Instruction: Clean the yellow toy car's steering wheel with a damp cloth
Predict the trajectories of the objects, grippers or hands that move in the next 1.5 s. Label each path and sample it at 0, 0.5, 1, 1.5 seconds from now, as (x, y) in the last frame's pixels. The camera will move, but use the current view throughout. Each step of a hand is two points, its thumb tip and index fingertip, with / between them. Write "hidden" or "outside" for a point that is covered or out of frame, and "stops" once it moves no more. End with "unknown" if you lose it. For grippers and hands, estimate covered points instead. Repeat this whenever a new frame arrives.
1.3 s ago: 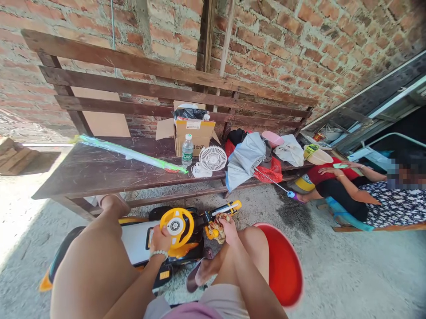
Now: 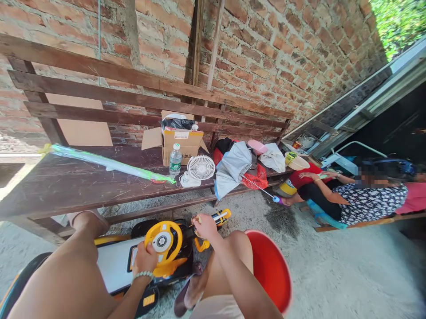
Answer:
yellow-brown patterned cloth: (198, 224) (224, 214) (187, 225) (167, 223)
right hand: (195, 220)/(197, 222) (221, 214)/(220, 210) (189, 225)/(187, 220) (173, 233)/(169, 222)

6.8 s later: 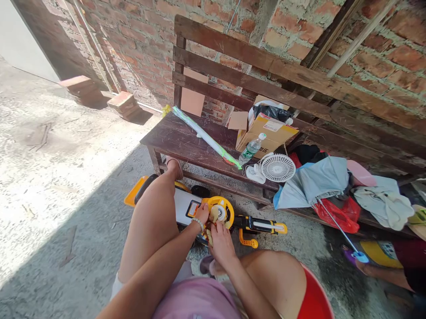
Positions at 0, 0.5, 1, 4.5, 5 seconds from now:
yellow-brown patterned cloth: (212, 230) (214, 207) (229, 228) (236, 216) (234, 218)
left hand: (197, 177)/(194, 174) (209, 201)/(210, 201) (208, 204)/(210, 204) (209, 200)/(208, 205) unknown
right hand: (212, 238)/(210, 224) (217, 211)/(214, 196) (228, 221)/(229, 223) (231, 230)/(230, 216) (229, 231)/(228, 217)

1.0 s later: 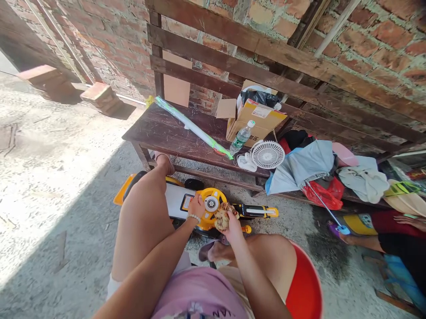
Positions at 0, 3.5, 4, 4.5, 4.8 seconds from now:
yellow-brown patterned cloth: (223, 217) (229, 205) (227, 208) (214, 227) (225, 214)
right hand: (222, 211)/(222, 212) (226, 219)/(224, 206) (224, 220)/(222, 207) (215, 226)/(212, 215) (225, 221)/(224, 208)

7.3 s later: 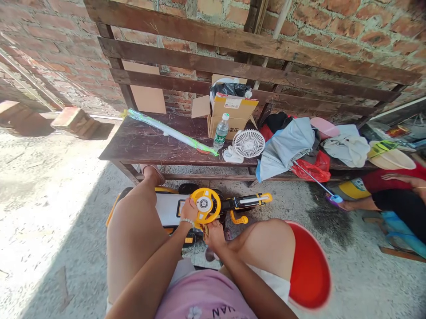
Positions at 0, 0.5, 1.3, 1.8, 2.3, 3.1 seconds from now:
yellow-brown patterned cloth: (208, 232) (220, 224) (210, 235) (221, 225) (204, 242) (257, 204)
right hand: (208, 232)/(206, 224) (219, 220)/(222, 210) (214, 231)/(216, 217) (222, 212)/(216, 217) (203, 238)/(201, 232) (256, 204)/(255, 195)

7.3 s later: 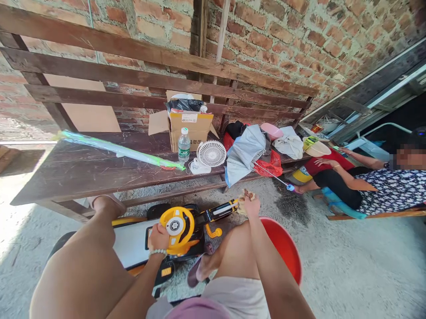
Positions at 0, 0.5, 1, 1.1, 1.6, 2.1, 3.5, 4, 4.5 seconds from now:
yellow-brown patterned cloth: (246, 201) (226, 217) (231, 214) (230, 214) (219, 223) (230, 215) (169, 215) (173, 207) (177, 199)
right hand: (243, 199)/(244, 196) (225, 217)/(224, 209) (227, 215)/(225, 209) (227, 214)/(226, 208) (219, 234)/(215, 223) (232, 211)/(230, 207) (173, 218)/(176, 216) unknown

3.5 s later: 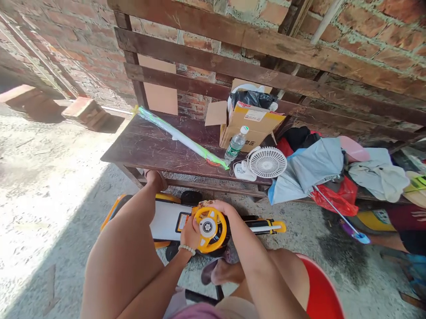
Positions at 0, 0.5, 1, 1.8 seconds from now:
yellow-brown patterned cloth: (202, 206) (208, 201) (215, 196) (222, 222)

